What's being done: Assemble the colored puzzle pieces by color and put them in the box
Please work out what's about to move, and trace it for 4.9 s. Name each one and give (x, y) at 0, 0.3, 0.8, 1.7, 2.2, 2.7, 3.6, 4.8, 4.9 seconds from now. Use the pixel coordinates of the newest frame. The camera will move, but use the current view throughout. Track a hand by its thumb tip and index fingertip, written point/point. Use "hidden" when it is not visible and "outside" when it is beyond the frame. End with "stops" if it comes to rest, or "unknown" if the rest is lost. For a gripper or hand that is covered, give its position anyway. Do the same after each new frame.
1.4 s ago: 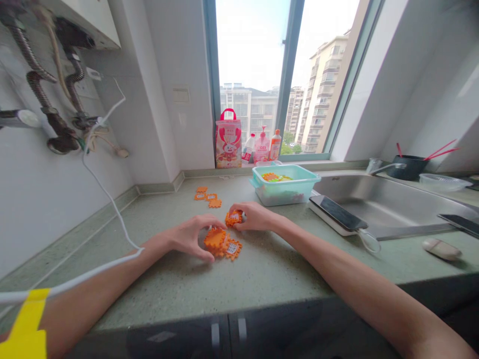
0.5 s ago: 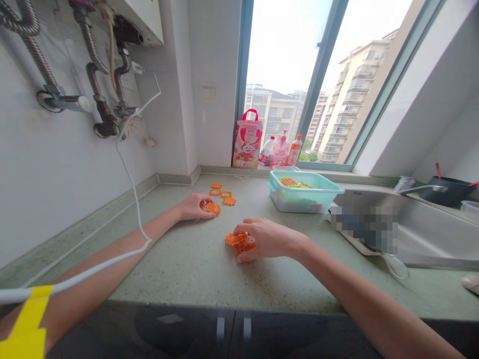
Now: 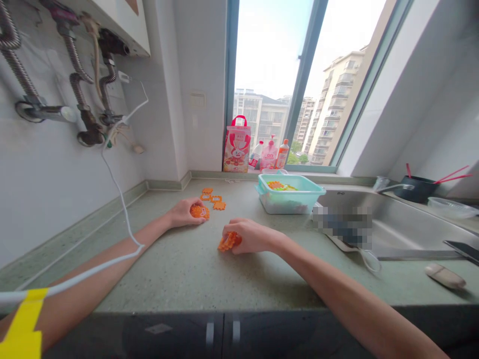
stack of orange puzzle pieces: (199, 211) (201, 211) (202, 211) (284, 181) hidden hidden hidden hidden hidden
stack of orange puzzle pieces: (231, 240) (233, 234) (289, 183) hidden hidden hidden hidden hidden hidden
small bunch of orange puzzle pieces: (213, 198) (213, 198) (213, 198) (213, 198) (221, 207) (224, 228) (230, 223) (221, 219) (222, 220)
left hand: (204, 219)/(202, 210) (206, 218)/(202, 209) (205, 217)/(205, 211) (292, 171)/(283, 167) (218, 207)/(219, 200) (220, 222)/(224, 212) (216, 231)/(218, 220) (216, 226)/(220, 202) (217, 229)/(221, 201)
right hand: (233, 251)/(226, 244) (233, 242)/(228, 235) (292, 177)/(293, 170) (245, 223)/(236, 223) (242, 225)/(234, 213) (230, 243)/(225, 226) (246, 224)/(241, 217) (229, 235)/(228, 221) (230, 236)/(228, 217)

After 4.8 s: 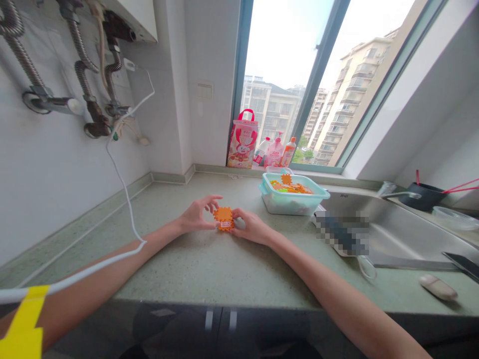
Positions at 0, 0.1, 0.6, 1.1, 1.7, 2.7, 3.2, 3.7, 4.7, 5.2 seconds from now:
small bunch of orange puzzle pieces: (225, 218) (225, 220) (226, 222) (242, 203) (309, 174) (297, 186) hidden hidden hidden hidden
left hand: (218, 223)/(223, 200) (219, 227)/(224, 199) (221, 231)/(227, 205) (220, 237)/(228, 207) (220, 236)/(227, 221) (219, 233)/(226, 224) (216, 230)/(222, 222) (217, 228)/(225, 222) unknown
right hand: (231, 232)/(230, 219) (231, 234)/(231, 215) (229, 233)/(224, 222) (249, 211)/(243, 203) (305, 179)/(312, 172) (292, 186)/(292, 182) (330, 221)/(342, 212) (328, 228)/(340, 214) (263, 254)/(256, 232) (266, 257)/(259, 236)

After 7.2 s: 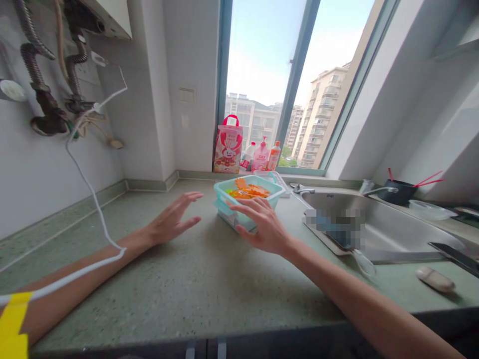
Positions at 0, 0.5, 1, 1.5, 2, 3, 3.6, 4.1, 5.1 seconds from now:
handful of orange puzzle pieces: hidden hidden (242, 187) (241, 165) (218, 242) stops
green puzzle piece: hidden hidden (226, 182) (230, 159) (208, 239) (197, 228) (203, 220) (214, 225) hidden
left hand: (199, 219)/(203, 198) (207, 235)/(214, 204) (205, 226)/(203, 203) (206, 234)/(217, 219) (207, 231)/(215, 222) (205, 234)/(213, 224) (199, 230)/(205, 208) (211, 241)/(217, 209) (216, 259)/(229, 228)
right hand: (238, 226)/(229, 210) (236, 191)/(235, 179) (236, 185)/(241, 186) (231, 166)/(233, 164) (212, 251)/(202, 237) (233, 226)/(221, 214) (226, 225)/(217, 217) (230, 226)/(218, 226) (258, 196)/(252, 193)

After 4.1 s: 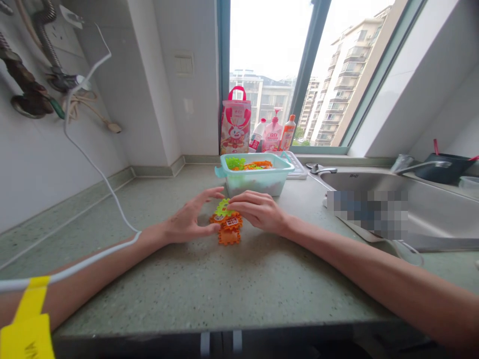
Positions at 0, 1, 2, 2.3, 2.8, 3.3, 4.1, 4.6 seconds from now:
handful of orange puzzle pieces: (229, 226) (228, 227) (228, 230) (227, 230) (231, 227) (226, 232) (220, 223) (224, 221)
left hand: (221, 225)/(225, 191) (227, 244)/(240, 212) (221, 222)/(223, 218) (220, 227)/(223, 216) (224, 245)/(231, 230) (224, 248)/(230, 227) (205, 215)/(205, 204) (209, 221)/(208, 210)
right hand: (241, 210)/(227, 210) (272, 176)/(265, 173) (242, 223)/(242, 221) (240, 223)/(238, 217) (238, 215)/(232, 206) (238, 225)/(236, 218) (235, 222)/(223, 215) (238, 227)/(237, 215)

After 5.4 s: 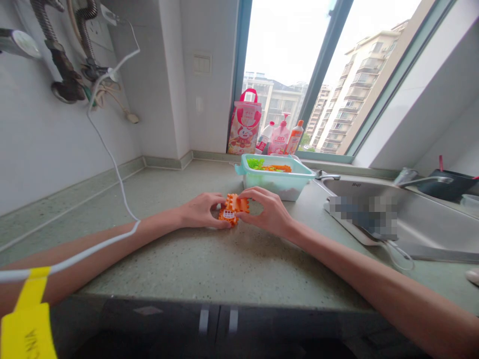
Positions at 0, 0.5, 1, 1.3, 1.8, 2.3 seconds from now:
handful of orange puzzle pieces: (234, 208) (232, 216) (234, 215) (262, 178) (280, 169) (280, 169)
left hand: (232, 227)/(228, 217) (223, 226)/(234, 202) (227, 224)/(237, 199) (228, 226)/(239, 194) (227, 225)/(237, 203) (229, 218)/(236, 198)
right hand: (237, 214)/(238, 201) (234, 228)/(234, 214) (238, 225)/(235, 214) (266, 187)/(262, 177) (290, 167)/(287, 172) (302, 167)/(307, 156)

